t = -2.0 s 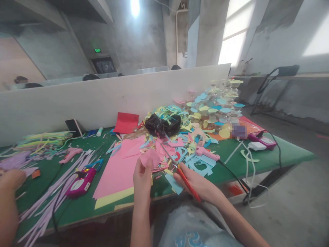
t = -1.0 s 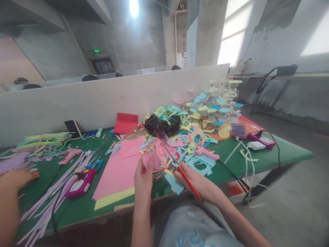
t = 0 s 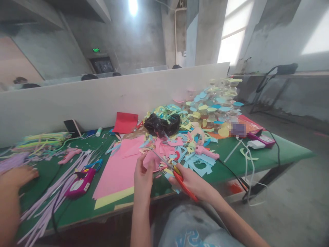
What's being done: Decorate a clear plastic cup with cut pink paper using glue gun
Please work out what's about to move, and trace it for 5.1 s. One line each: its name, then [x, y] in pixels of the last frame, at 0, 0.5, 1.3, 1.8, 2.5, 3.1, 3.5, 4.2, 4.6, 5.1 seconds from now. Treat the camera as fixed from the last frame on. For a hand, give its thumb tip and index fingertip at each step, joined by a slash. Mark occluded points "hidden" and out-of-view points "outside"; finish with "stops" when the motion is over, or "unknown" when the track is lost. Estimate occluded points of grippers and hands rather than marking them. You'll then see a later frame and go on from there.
scissors with red and yellow handles: [173, 169] [174, 165] [177, 163] [176, 162] [167, 150] stops
small clear cup with pink paper base: [151, 161] [152, 161] [154, 161] [149, 160] [159, 156] [170, 160] [172, 161] [176, 161] [178, 166] [178, 167]
left hand: [153, 157]/[149, 154] [152, 157]/[148, 153] [153, 158]/[150, 151] [149, 157]/[149, 154] [162, 161]/[156, 152] [170, 158]/[165, 156] [171, 160]/[166, 158] [176, 167]/[173, 157] [174, 171]/[177, 160] [177, 173]/[176, 162]
right hand: [168, 180]/[179, 178] [170, 171]/[182, 179] [172, 167]/[183, 176] [173, 168]/[181, 170] [169, 154]/[166, 146] [173, 162]/[169, 156] [176, 160]/[172, 163] [180, 164]/[172, 154] [176, 172]/[175, 154] [178, 167]/[177, 164]

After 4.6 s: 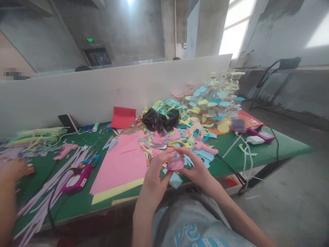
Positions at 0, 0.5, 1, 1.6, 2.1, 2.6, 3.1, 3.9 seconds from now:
small clear cup with pink paper base: [175, 162] [176, 163] [174, 166] [174, 162] [158, 155] [166, 154] stops
left hand: [172, 168]/[174, 156] [175, 170]/[174, 158] [172, 165]/[173, 157] [168, 161]/[171, 154] [159, 156]/[152, 152] [169, 159]/[165, 150] [163, 156]/[165, 153] [165, 154]/[166, 152]
right hand: [174, 168]/[173, 150] [176, 163]/[175, 160] [177, 158]/[175, 162] [176, 155]/[173, 160] [188, 148]/[186, 146] [191, 151]/[190, 146] [193, 150]/[189, 147] [184, 147]/[179, 146]

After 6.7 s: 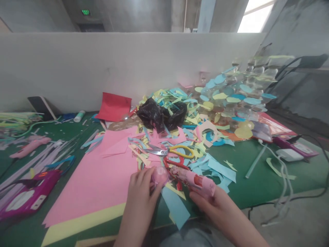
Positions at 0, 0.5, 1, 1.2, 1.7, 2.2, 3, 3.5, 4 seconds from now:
pink glue gun: [194, 180] [191, 182] [191, 182] [191, 182] [192, 183] [188, 184] [183, 183] [188, 181] [184, 180]
left hand: [160, 180]/[157, 169] [161, 182]/[158, 173] [161, 182]/[157, 173] [161, 182]/[157, 176] stops
right hand: [187, 190]/[179, 175] [183, 191]/[174, 175] [182, 190]/[174, 175] [183, 190]/[174, 176] [183, 191]/[173, 174] [179, 192]/[170, 174] [175, 192]/[166, 175] [180, 189]/[172, 171] [177, 187]/[169, 168]

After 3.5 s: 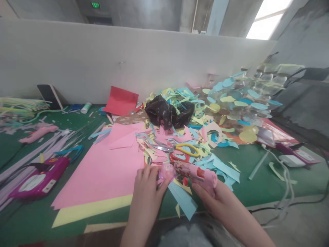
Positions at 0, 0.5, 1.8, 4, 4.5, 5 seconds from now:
pink glue gun: [197, 174] [194, 174] [200, 179] [223, 156] stops
clear plastic cup with white rim: hidden hidden hidden hidden [165, 108] [179, 158]
right hand: [189, 182]/[181, 165] [186, 180]/[178, 163] [194, 185]/[184, 171] [173, 117]/[171, 119] [168, 105]/[171, 110] [175, 150]/[181, 161]

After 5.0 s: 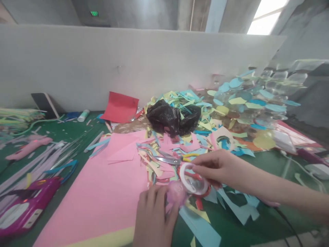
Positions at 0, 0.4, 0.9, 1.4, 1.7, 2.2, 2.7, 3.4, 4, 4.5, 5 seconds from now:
pink glue gun: [270, 202] [270, 202] [270, 202] [270, 202] [270, 202] [270, 202] [270, 202] [270, 202] [270, 202] [270, 202] [272, 181]
clear plastic cup with white rim: [194, 179] [182, 182] [181, 182] [181, 183] [180, 183] [181, 183] [181, 184] [181, 180] stops
left hand: [172, 202]/[171, 192] [173, 203]/[173, 194] [172, 202]/[172, 195] [173, 202]/[172, 194] [172, 202]/[173, 196] [174, 203]/[174, 197] [173, 203]/[174, 198] [174, 199]/[172, 197] [174, 199]/[172, 195] [172, 199]/[171, 195] [172, 198]/[169, 194]
right hand: [189, 170]/[195, 182] [179, 171]/[190, 184] [178, 171]/[189, 183] [188, 206]/[172, 165] [184, 201]/[171, 170] [179, 200]/[174, 168] [179, 202]/[175, 169] [177, 204]/[176, 170] [178, 206]/[174, 171] [176, 210]/[177, 165] unknown

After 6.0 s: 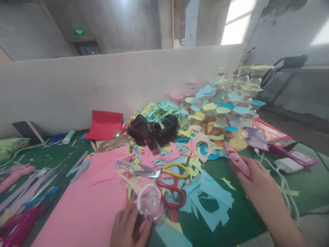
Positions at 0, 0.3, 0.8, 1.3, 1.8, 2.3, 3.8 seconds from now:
pink glue gun: [237, 159] [231, 161] [229, 163] [225, 166] [223, 168] [228, 188] [228, 188]
small pink paper piece: [103, 175] [103, 175] [103, 171] [100, 169] [94, 170] [102, 155] [141, 156]
left hand: [145, 220]/[145, 210] [135, 217]/[136, 211] [100, 174]/[94, 166] [92, 173]/[92, 170] [84, 173]/[91, 172] [93, 159]/[94, 165] [137, 164]/[133, 164]
right hand: [235, 165]/[236, 162] [227, 165]/[232, 160] [226, 166]/[231, 161] [223, 168]/[229, 164] [221, 169]/[228, 164] [219, 157]/[218, 152] [144, 162]/[147, 156]

